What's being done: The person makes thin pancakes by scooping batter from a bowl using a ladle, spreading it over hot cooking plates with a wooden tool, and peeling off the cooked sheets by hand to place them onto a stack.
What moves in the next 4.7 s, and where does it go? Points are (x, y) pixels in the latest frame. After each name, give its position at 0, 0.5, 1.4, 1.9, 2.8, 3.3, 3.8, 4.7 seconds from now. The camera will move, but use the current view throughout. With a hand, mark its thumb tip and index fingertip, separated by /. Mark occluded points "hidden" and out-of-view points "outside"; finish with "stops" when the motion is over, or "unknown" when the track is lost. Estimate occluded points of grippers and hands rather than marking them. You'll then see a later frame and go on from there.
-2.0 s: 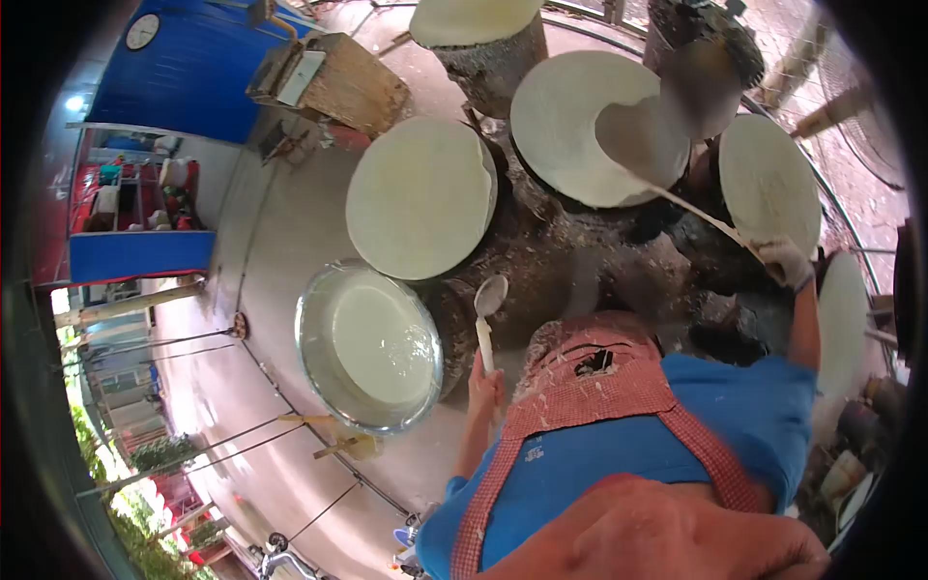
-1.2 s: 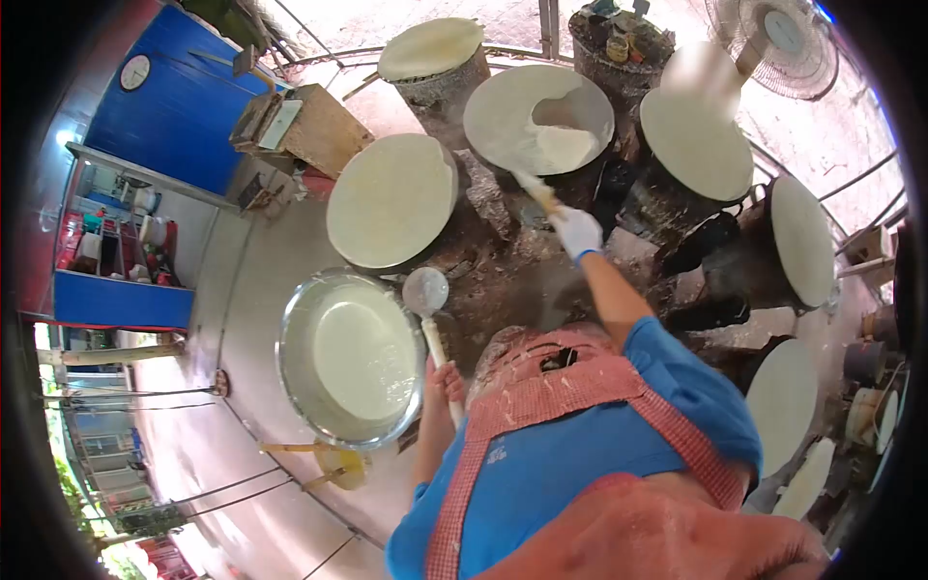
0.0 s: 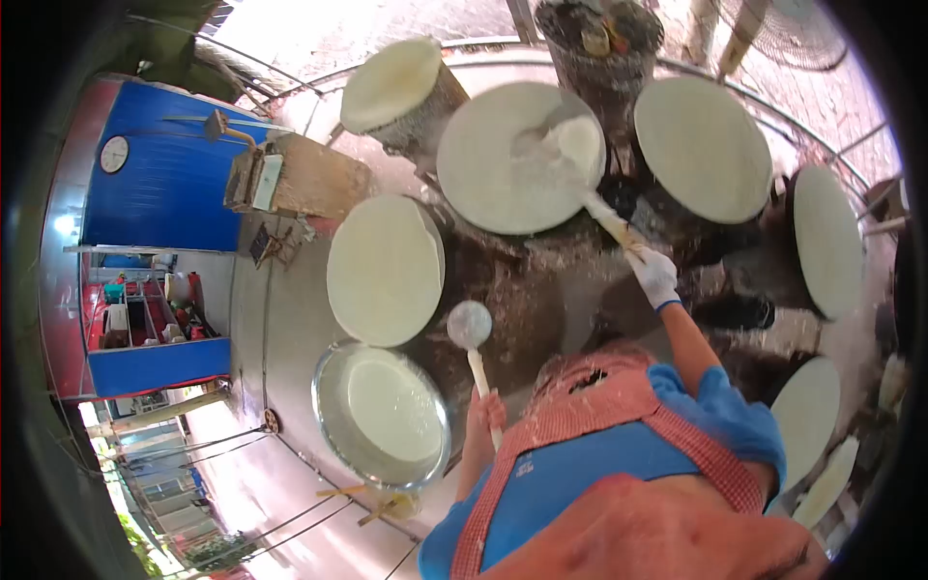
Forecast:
metal ladle with pale handle: (476, 362) (485, 367) (453, 305) (510, 220) (682, 382) (708, 443) (678, 499) (643, 483)
long wooden spreader stick: (600, 212) (547, 187) (602, 150) (564, 221) (756, 388) (677, 561) (599, 563) (714, 553)
left hand: (494, 391)/(489, 395) (498, 393)/(493, 389) (457, 317)/(456, 337) (524, 230)/(517, 230) (672, 379)/(685, 390) (705, 431)/(701, 453) (677, 491)/(670, 506) (632, 477)/(632, 490)
right hand: (627, 244)/(626, 233) (570, 205)/(567, 193) (625, 183)/(630, 179) (592, 253)/(594, 245) (726, 442)/(734, 434) (641, 560)/(637, 564) (549, 567)/(545, 574) outside

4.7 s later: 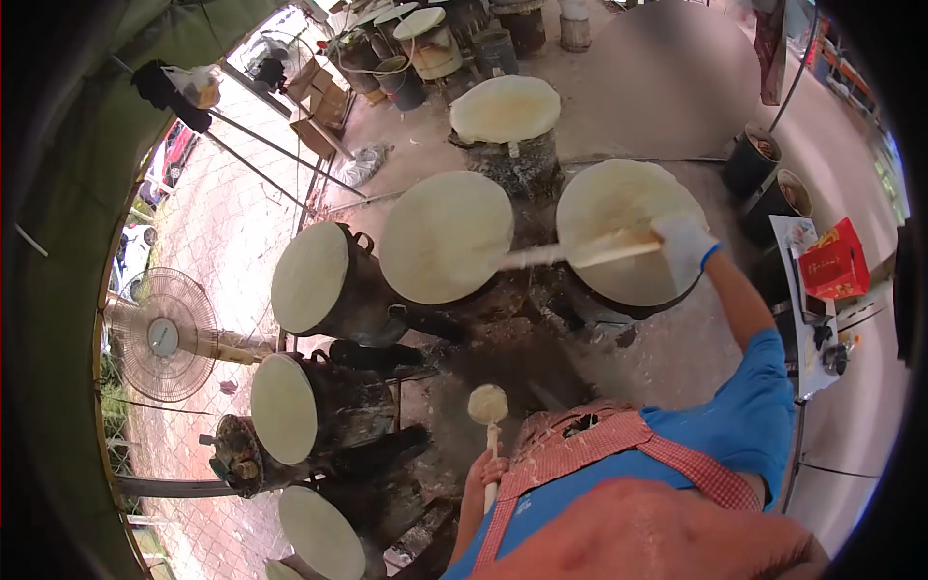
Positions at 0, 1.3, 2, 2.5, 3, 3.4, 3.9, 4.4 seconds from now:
metal ladle with pale handle: (492, 438) (419, 375) (401, 414) (526, 555) outside outside outside outside
long wooden spreader stick: (577, 252) (569, 98) (455, 155) (442, 467) outside outside outside outside
thin round pancake: (626, 231) (506, 113) (499, 112) stops
left hand: (488, 451)/(498, 448) (419, 394)/(427, 382) (405, 429)/(407, 416) (532, 554)/(534, 549) outside outside outside outside
right hand: (662, 241)/(661, 234) (551, 120)/(552, 124) (502, 183)/(514, 177) (470, 411)/(467, 408) outside outside outside outside

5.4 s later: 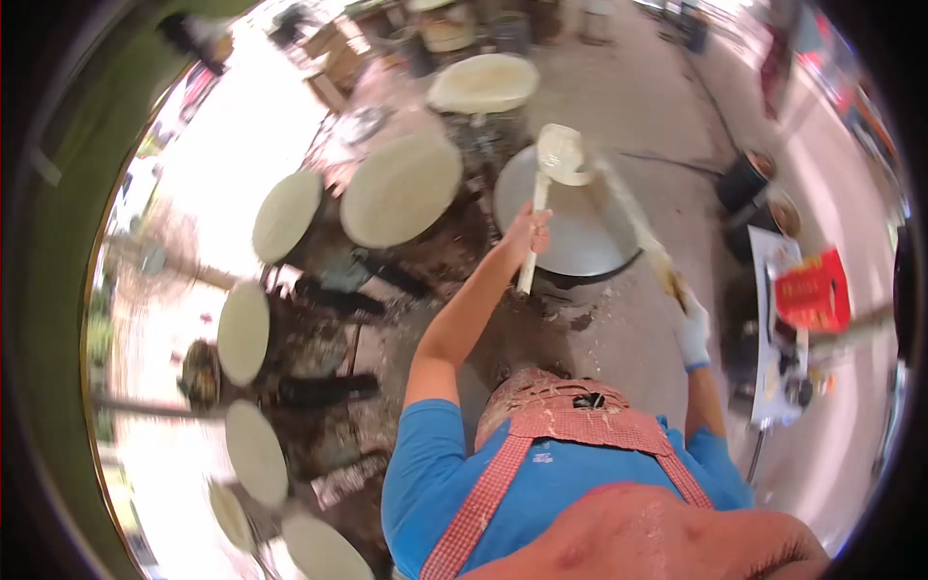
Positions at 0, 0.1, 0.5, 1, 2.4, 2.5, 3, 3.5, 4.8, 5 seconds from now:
metal ladle with pale handle: (542, 196) (562, 193) (549, 157) (450, 268) (434, 332) (435, 337) (436, 352) (438, 367) (398, 391) (398, 391)
long wooden spreader stick: (642, 232) (616, 218) (601, 216) (627, 215) (606, 198) (591, 159) (547, 178) (544, 205) (599, 283) (560, 302)
left hand: (549, 215)/(545, 202) (569, 212)/(566, 195) (537, 196)/(536, 165) (450, 291)/(454, 281) (443, 343)/(438, 352) (443, 346)/(438, 355) (439, 362)/(434, 371) (444, 381)/(439, 389) (392, 414)/(409, 398) (393, 416)/(410, 398)
right hand: (673, 299)/(676, 279) (648, 288)/(650, 273) (614, 265)/(617, 260) (618, 236)/(610, 230) (633, 223)/(629, 223) (630, 197)/(625, 199) (608, 201)/(601, 201) (613, 213)/(608, 215) (597, 347)/(602, 342) (571, 336)/(576, 328)

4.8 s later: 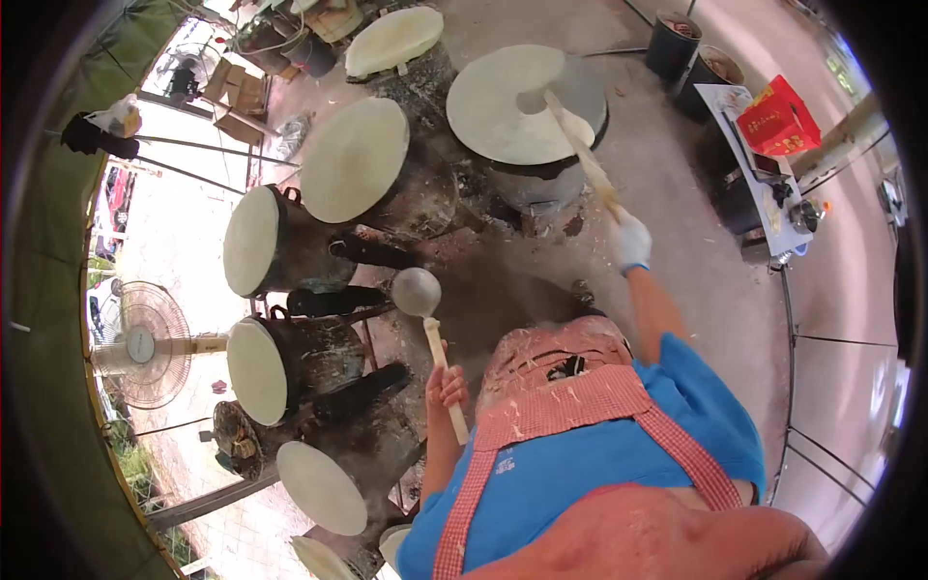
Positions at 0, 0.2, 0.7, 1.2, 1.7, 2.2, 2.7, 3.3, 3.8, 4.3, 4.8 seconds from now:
metal ladle with pale handle: (434, 341) (434, 339) (462, 325) (493, 296) (489, 300) (471, 296) (455, 233) (485, 168) (487, 176) (553, 64) (522, 51)
long wooden spreader stick: (583, 154) (554, 186) (597, 127) (578, 101) (582, 59) (550, 129) (597, 107) (560, 156) (624, 167) (620, 89) (616, 70)
left hand: (438, 368)/(447, 345) (440, 367)/(449, 341) (464, 353)/(474, 335) (490, 310)/(492, 307) (494, 313)/(488, 326) (471, 312)/(465, 327) (456, 243)/(450, 259) (500, 179)/(496, 187) (488, 175)/(483, 192) (563, 68)/(555, 71) (522, 56)/(517, 66)
right hand: (608, 214)/(610, 209) (579, 213)/(579, 207) (618, 167)/(619, 164) (604, 137)/(607, 137) (597, 95)/(596, 95) (593, 174)/(592, 175) (626, 133)/(626, 130) (601, 204)/(604, 199) (649, 206)/(647, 195) (648, 144)/(648, 139) (649, 118)/(651, 117)

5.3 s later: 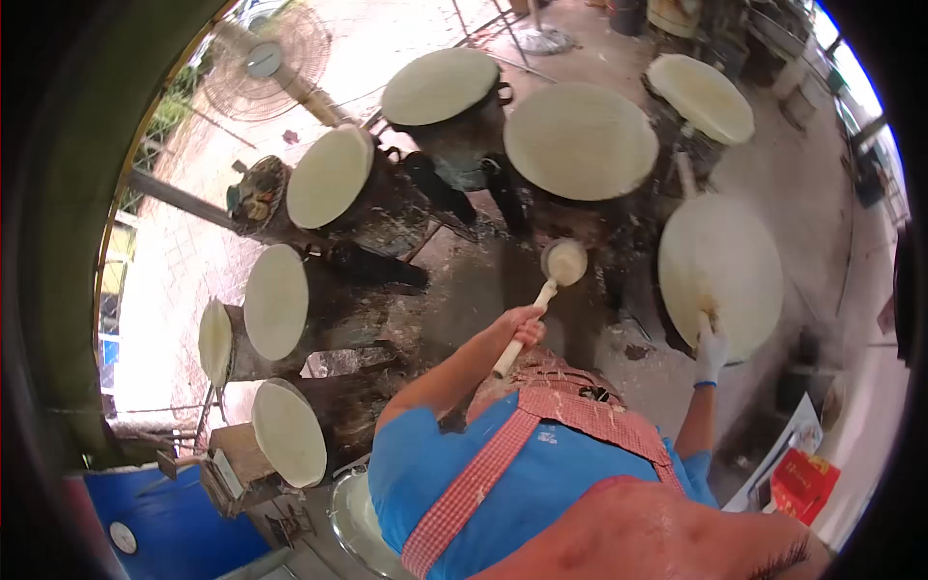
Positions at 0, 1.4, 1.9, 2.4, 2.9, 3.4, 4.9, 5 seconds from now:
metal ladle with pale handle: (541, 300) (393, 443) (395, 476) (302, 444) (341, 441) (346, 480) outside outside
long wooden spreader stick: (696, 239) (331, 417) (325, 472) (153, 363) (209, 298) (219, 397) (256, 579) (304, 568)
thin round pancake: (289, 432) (289, 432) (282, 437) (202, 399) (223, 346) (215, 347) stops
left hand: (543, 305)/(536, 316) (404, 444)/(409, 450) (406, 478)/(410, 482) (306, 445)/(309, 437) (344, 441)/(345, 434) (355, 473)/(350, 471) outside outside
right hand: (706, 318)/(714, 308) (345, 371)/(331, 365) (300, 423)/(295, 422) (165, 364)/(167, 360) (225, 317)/(235, 315) (230, 378)/(233, 377) (270, 535)/(266, 533) (311, 521)/(312, 518)

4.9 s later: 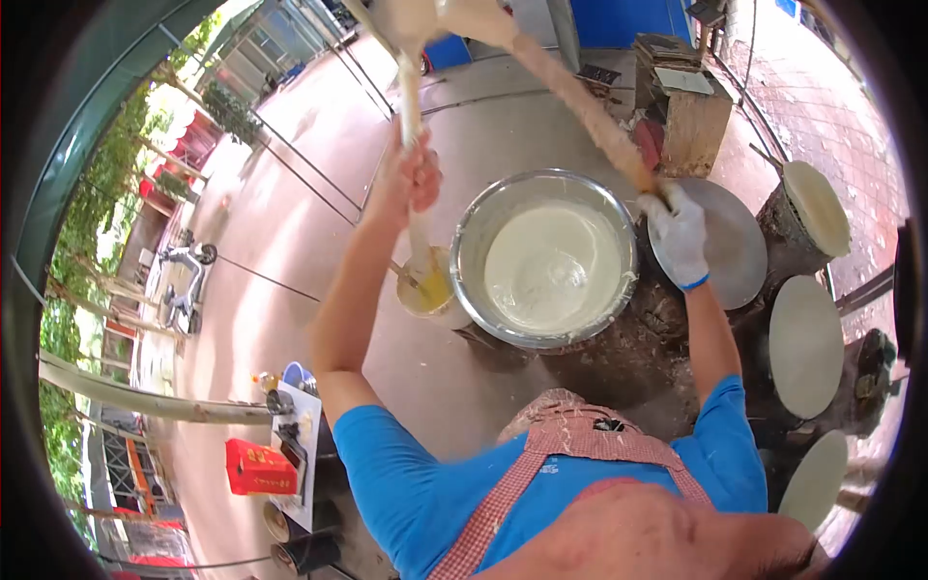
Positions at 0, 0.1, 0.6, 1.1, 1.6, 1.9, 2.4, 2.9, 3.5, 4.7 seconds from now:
metal ladle with pale handle: (410, 116) (462, 168) (585, 253) (710, 226) (708, 175) (665, 206) (624, 253) (624, 257) (584, 321) (562, 352)
long wooden spreader stick: (583, 104) (569, 176) (648, 300) (776, 293) (749, 261) (728, 227) (751, 264) (720, 236) (733, 230) (698, 218)
left hand: (424, 136)/(429, 127) (461, 190)/(462, 213) (574, 260)/(575, 271) (714, 242)/(706, 232) (699, 204)/(704, 177) (658, 228)/(659, 198) (611, 283)/(613, 254) (613, 296)/(607, 265) (591, 352)/(576, 328) (572, 378)/(563, 363)
right hand: (643, 202)/(646, 188) (622, 256)/(624, 249) (671, 360)/(670, 362) (769, 372)/(782, 360) (745, 307)/(749, 304) (727, 266)/(729, 271) (740, 296)/(737, 295) (738, 285)/(732, 282) (752, 252)/(748, 260) (745, 244)/(744, 245)

